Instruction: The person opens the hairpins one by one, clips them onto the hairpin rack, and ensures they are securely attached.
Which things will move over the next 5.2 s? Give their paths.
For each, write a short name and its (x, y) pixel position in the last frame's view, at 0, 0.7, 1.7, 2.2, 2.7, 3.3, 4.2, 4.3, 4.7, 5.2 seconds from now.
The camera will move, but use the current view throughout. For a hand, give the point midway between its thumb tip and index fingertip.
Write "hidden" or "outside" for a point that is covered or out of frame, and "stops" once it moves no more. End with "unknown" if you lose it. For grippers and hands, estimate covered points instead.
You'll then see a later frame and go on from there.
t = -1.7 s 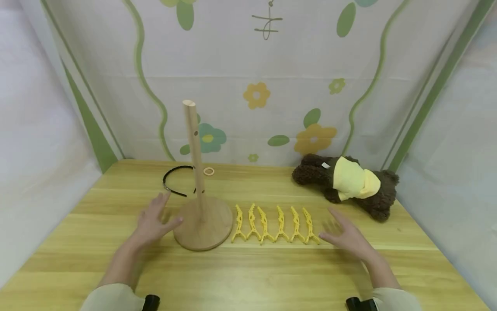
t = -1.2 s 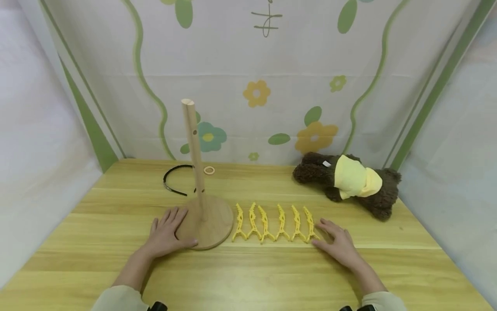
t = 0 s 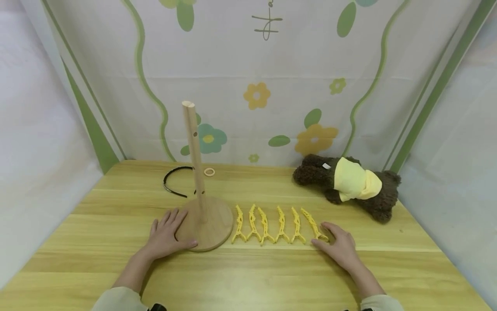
yellow alligator hair clip: (313, 223) (315, 223) (323, 210) (301, 197) (255, 188) (218, 201) (207, 207) stops
right hand: (319, 233) (321, 237) (333, 217) (314, 207) (266, 196) (229, 205) (218, 211) (218, 211) (218, 206) (275, 208)

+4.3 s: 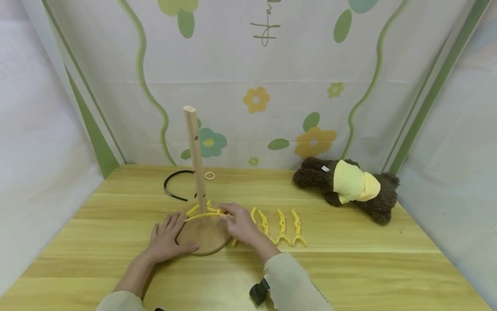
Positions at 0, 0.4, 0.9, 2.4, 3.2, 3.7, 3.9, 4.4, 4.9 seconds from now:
yellow alligator hair clip: (297, 226) (297, 226) (297, 226) (296, 226) (302, 227) (306, 219) (301, 212) (278, 199) (247, 189)
right hand: (219, 214) (219, 209) (275, 210) (309, 238) (310, 241) (318, 226) (315, 218) (293, 205) (260, 194)

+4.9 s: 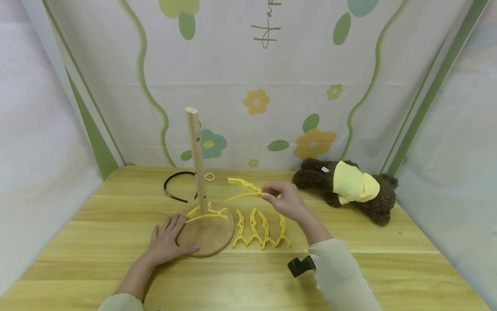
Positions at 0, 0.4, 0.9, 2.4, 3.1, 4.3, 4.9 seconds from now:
yellow alligator hair clip: (248, 190) (221, 196) (209, 197) (207, 201) stops
right hand: (261, 195) (235, 200) (222, 200) (241, 195) (285, 220) (292, 234) (292, 238)

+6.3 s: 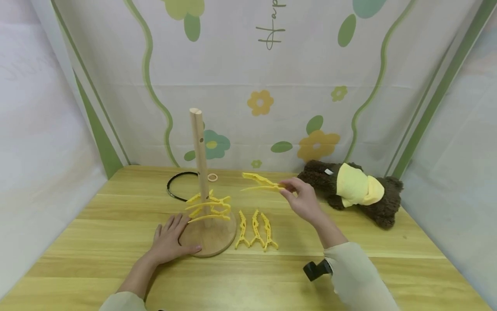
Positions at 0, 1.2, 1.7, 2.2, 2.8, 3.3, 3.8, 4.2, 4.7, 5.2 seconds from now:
yellow alligator hair clip: (263, 183) (210, 189) stops
yellow alligator hair clip: (268, 230) (268, 230) (268, 230) (268, 230) (268, 230) (268, 230) (269, 228) (271, 228) (275, 226) (279, 225)
right hand: (279, 189) (224, 189) (223, 192) (224, 189) (270, 205) (278, 228) (273, 243) (279, 240) (281, 241) (286, 239)

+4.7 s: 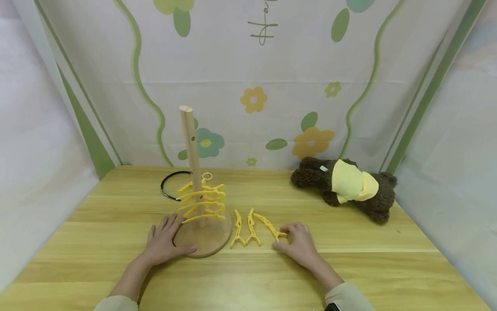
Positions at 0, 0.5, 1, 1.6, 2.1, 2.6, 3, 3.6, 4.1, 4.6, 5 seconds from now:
yellow alligator hair clip: (269, 225) (273, 224) (280, 207) (267, 179) (238, 172) (210, 175) (200, 175) stops
right hand: (277, 239) (282, 237) (291, 213) (283, 186) (255, 177) (226, 178) (215, 180) (215, 181) (224, 177) (255, 212) (256, 227)

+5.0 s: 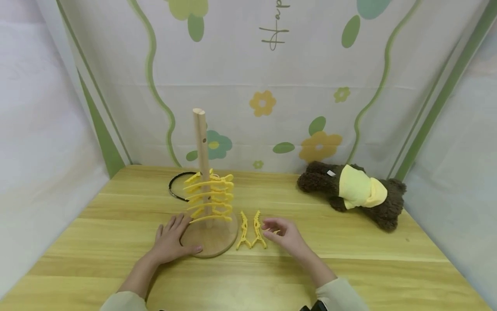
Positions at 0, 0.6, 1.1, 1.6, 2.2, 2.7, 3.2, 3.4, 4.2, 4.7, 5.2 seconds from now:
yellow alligator hair clip: (257, 228) (258, 227) (259, 225) (263, 224) (272, 215) (282, 187) (257, 169) (243, 167) (208, 169) stops
right hand: (263, 230) (263, 241) (265, 235) (270, 237) (285, 220) (299, 193) (276, 171) (260, 169) (225, 169) stops

